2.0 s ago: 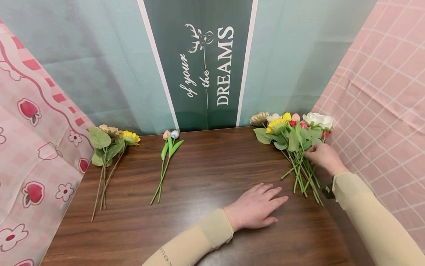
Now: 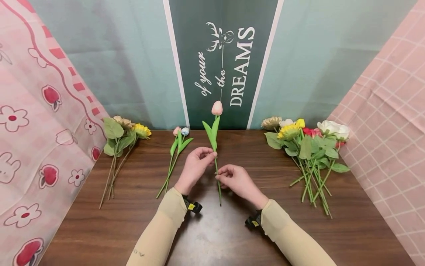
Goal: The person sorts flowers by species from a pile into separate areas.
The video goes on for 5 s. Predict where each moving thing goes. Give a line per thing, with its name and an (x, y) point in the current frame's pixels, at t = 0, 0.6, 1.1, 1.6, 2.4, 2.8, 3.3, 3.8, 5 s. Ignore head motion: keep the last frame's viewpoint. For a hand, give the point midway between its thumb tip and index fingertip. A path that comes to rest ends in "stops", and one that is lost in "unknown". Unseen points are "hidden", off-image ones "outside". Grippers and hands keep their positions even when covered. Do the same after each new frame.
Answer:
pink tulip: (215, 149) (215, 149) (201, 148) (165, 155) (169, 159) stops
yellow sunflower: (301, 151) (301, 151) (301, 151) (301, 151) (301, 151) (301, 151) (301, 151) (304, 153) (276, 148)
left hand: (220, 154) (219, 155) (203, 153) (166, 159) (168, 161) (195, 156) (273, 200) (299, 220) (259, 169)
right hand: (221, 178) (217, 186) (218, 174) (203, 173) (211, 174) (255, 158) (320, 164) (318, 179) (282, 170)

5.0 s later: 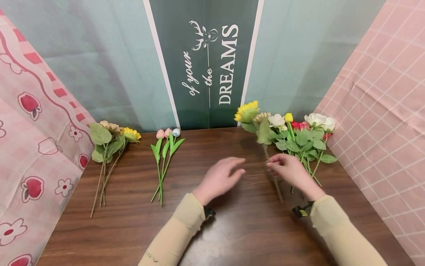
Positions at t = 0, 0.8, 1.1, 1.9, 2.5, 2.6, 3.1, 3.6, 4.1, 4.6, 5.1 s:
yellow sunflower: (264, 144) (204, 140) (205, 139) (119, 153) (108, 166) stops
left hand: (249, 166) (213, 148) (213, 149) (125, 160) (107, 176) (107, 176) (107, 172) (179, 165) (263, 200) (279, 209) (276, 204)
right hand: (273, 165) (213, 175) (212, 178) (193, 170) (172, 184) (173, 185) (180, 182) (243, 153) (309, 158) (308, 158) (311, 156)

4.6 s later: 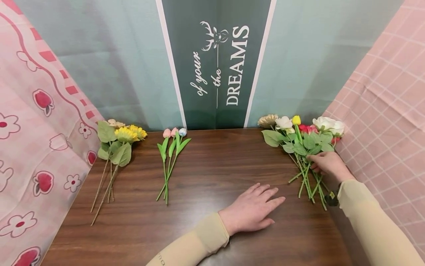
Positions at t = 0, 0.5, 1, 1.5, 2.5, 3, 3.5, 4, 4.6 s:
white rose: (315, 149) (316, 148) (286, 145) (241, 142) (242, 158) (244, 161) stops
white rose: (331, 148) (331, 148) (331, 148) (331, 148) (331, 148) (331, 148) (331, 148) (330, 161) (327, 156)
left hand: (286, 212) (284, 208) (263, 186) (245, 184) (234, 165) (239, 188) (278, 202) (297, 212) (281, 197)
right hand: (316, 162) (319, 160) (288, 151) (244, 148) (247, 165) (250, 167) (306, 156) (332, 170) (328, 161)

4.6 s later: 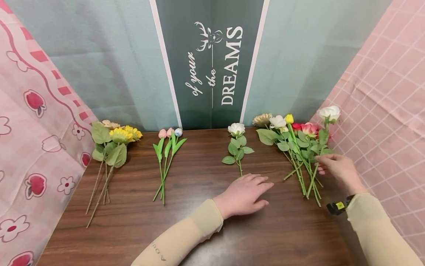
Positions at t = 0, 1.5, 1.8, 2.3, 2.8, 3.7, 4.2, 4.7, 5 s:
white rose: (319, 153) (231, 140) (231, 140) (231, 145) (232, 158) (237, 156) stops
left hand: (276, 195) (239, 184) (239, 183) (236, 179) (236, 183) (277, 195) (289, 210) (288, 208) (285, 205)
right hand: (320, 159) (235, 150) (235, 152) (235, 153) (254, 151) (320, 161) (316, 165) (319, 163) (320, 159)

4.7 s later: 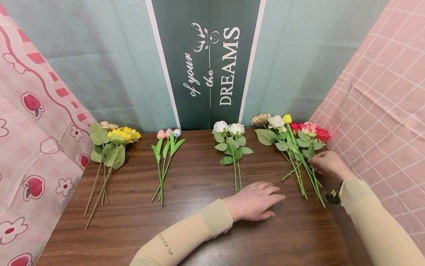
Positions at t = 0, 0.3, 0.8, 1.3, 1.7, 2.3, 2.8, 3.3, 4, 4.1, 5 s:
pink rose: (310, 158) (313, 157) (275, 149) (226, 153) (224, 154) (224, 157) (212, 158) (216, 161) stops
left hand: (286, 208) (283, 205) (257, 185) (235, 185) (233, 186) (231, 184) (223, 178) (224, 179) (234, 173) (244, 173) (295, 205)
right hand: (317, 163) (318, 159) (278, 151) (229, 157) (226, 158) (227, 161) (232, 153) (242, 158) (300, 151) (307, 150) (307, 156)

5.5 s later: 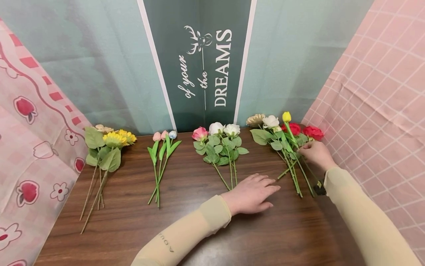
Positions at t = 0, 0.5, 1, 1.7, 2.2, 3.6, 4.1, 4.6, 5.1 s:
yellow tulip: (298, 149) (266, 149) (226, 151) (223, 156) (218, 157) (151, 167) stops
left hand: (282, 198) (259, 186) (233, 185) (230, 185) (221, 182) (160, 175) (225, 181) (279, 205) (281, 206)
right hand: (305, 153) (270, 152) (230, 156) (226, 159) (223, 160) (209, 172) (280, 147) (293, 155) (291, 154)

